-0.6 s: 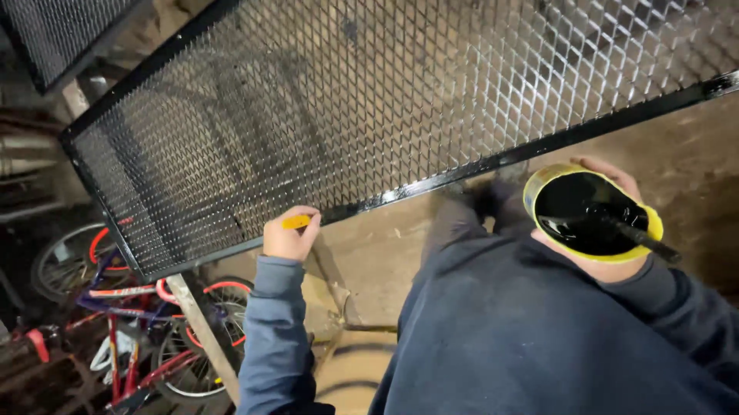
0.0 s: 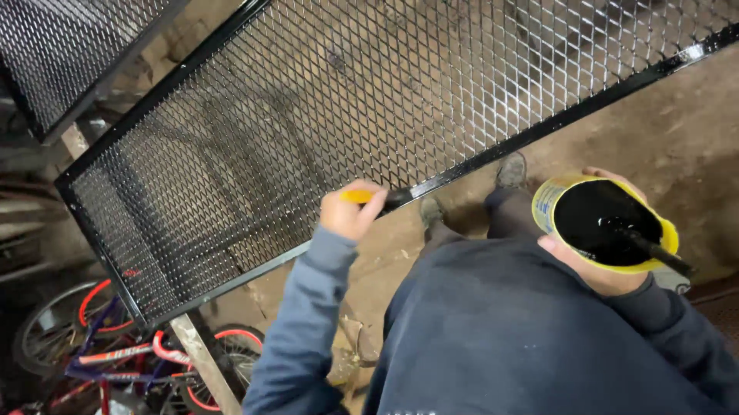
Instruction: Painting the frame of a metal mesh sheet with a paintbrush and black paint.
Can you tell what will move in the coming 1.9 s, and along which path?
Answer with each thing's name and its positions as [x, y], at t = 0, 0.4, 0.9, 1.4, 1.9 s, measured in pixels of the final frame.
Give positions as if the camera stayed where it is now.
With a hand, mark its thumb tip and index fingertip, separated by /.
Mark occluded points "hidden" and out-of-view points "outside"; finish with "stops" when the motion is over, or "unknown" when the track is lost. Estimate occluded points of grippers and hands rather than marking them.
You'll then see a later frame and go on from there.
paintbrush with yellow handle: [372, 197] [372, 202] [425, 213] [425, 242] [392, 241]
yellow paint container with stir stick: [603, 222] [602, 220] [594, 222] [586, 220] [580, 213]
left hand: [383, 192]/[378, 191] [377, 203]/[368, 204] [443, 212]/[437, 205] [438, 241]/[437, 238] [407, 239]/[405, 238]
right hand: [543, 244]/[593, 182] [545, 243]/[587, 184] [535, 243]/[592, 171] [531, 244]/[578, 169] [526, 238]/[562, 161]

